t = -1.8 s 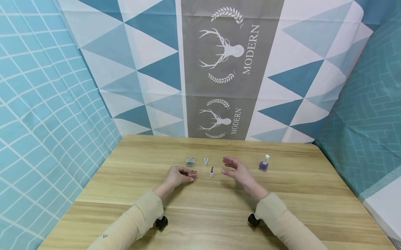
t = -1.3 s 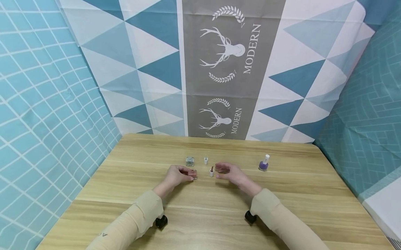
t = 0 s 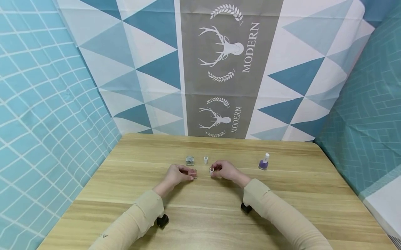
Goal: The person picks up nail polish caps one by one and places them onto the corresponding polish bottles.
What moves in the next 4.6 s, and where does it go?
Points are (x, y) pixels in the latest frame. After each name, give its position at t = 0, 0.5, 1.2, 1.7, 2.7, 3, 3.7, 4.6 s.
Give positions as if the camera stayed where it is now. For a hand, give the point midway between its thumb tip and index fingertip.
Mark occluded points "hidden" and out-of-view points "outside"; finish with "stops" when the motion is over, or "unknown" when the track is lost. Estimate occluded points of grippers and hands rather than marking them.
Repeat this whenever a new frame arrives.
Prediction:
pink nail polish bottle: (193, 174) (192, 174) (195, 167) (199, 163) (211, 166) (217, 169) (223, 174) (225, 180)
white cap with pink brush: (212, 173) (215, 172) (227, 161) (236, 155) (249, 141) (248, 145) (244, 158) (244, 166)
left hand: (189, 177) (187, 176) (191, 169) (196, 166) (208, 167) (214, 170) (221, 176) (223, 180)
right hand: (207, 174) (211, 175) (223, 163) (232, 156) (245, 144) (244, 147) (242, 160) (241, 167)

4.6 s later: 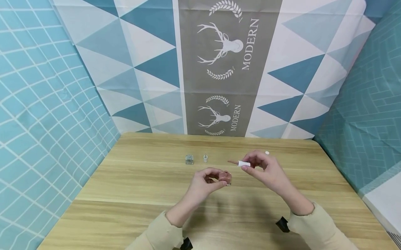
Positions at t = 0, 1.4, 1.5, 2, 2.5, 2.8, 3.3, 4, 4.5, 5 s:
white cap with pink brush: (244, 165) (240, 169) (240, 169) (238, 169) (236, 169) (235, 169) stops
right hand: (241, 166) (236, 170) (236, 171) (234, 170) (232, 171) (230, 171) stops

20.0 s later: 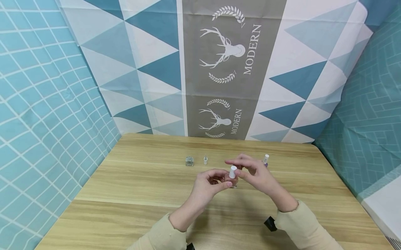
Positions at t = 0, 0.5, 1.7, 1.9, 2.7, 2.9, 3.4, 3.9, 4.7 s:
pink nail polish bottle: (231, 181) (231, 181) (231, 181) (231, 180) (231, 181) (231, 180) (229, 178) (229, 177) (237, 173)
white cap with pink brush: (233, 172) (233, 172) (233, 173) (232, 172) (233, 173) (233, 172) (231, 170) (231, 169) (240, 164)
left hand: (228, 180) (228, 180) (228, 180) (227, 180) (228, 179) (228, 179) (228, 178) (227, 177) (225, 169)
right hand: (227, 169) (228, 173) (228, 174) (226, 172) (226, 174) (226, 173) (225, 171) (225, 170) (233, 164)

